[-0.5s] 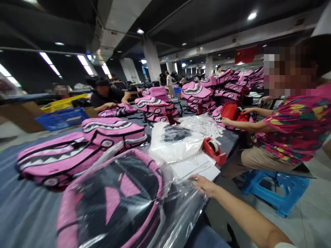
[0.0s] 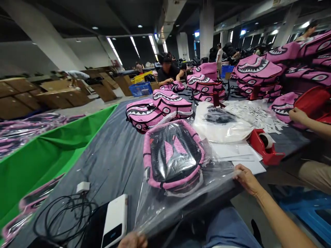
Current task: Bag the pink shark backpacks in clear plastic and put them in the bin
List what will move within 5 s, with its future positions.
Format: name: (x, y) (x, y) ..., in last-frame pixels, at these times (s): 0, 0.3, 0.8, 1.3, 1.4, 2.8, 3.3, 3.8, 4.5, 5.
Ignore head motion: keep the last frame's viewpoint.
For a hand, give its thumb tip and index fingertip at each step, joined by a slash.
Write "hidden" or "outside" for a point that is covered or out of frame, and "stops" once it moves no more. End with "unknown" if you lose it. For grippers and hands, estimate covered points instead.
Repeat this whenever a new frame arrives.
clear plastic bag: (176, 169) (174, 167) (177, 161) (179, 161) (179, 161) (176, 161) stops
right hand: (235, 171)/(235, 171) (233, 163)/(237, 170) (222, 159)/(223, 159) (224, 159)/(225, 159) (224, 159)/(225, 159) (278, 149)/(282, 155) (274, 148)/(280, 153) (268, 156)/(273, 167) (192, 172)/(193, 170) (196, 183)/(196, 172)

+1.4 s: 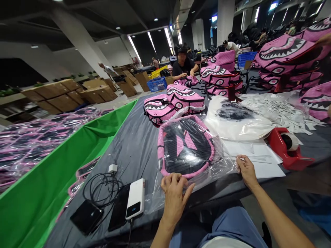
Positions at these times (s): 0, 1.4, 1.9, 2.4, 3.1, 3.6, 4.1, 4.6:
left hand: (191, 183)/(187, 185) (185, 173)/(185, 174) unknown
right hand: (236, 158)/(237, 158) (305, 153)/(309, 160) (300, 152)/(307, 158) (289, 160)/(295, 173) (201, 167)/(201, 166) (204, 179)/(205, 168) (206, 176)/(205, 165) (290, 151)/(294, 156)

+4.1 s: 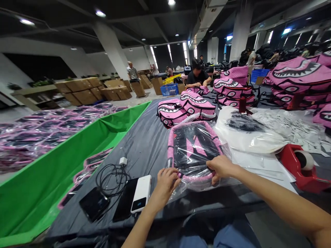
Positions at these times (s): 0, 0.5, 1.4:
right hand: (213, 182)/(214, 170) (304, 168)/(308, 173) unknown

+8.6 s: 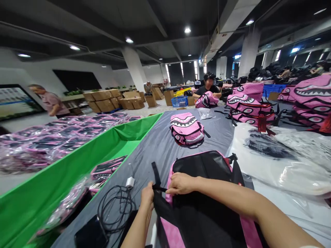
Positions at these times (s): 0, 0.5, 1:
pink shark backpack: (206, 203) (215, 208) (213, 205)
right hand: (166, 192)/(172, 193) (175, 175)/(176, 174) (243, 192)/(244, 196)

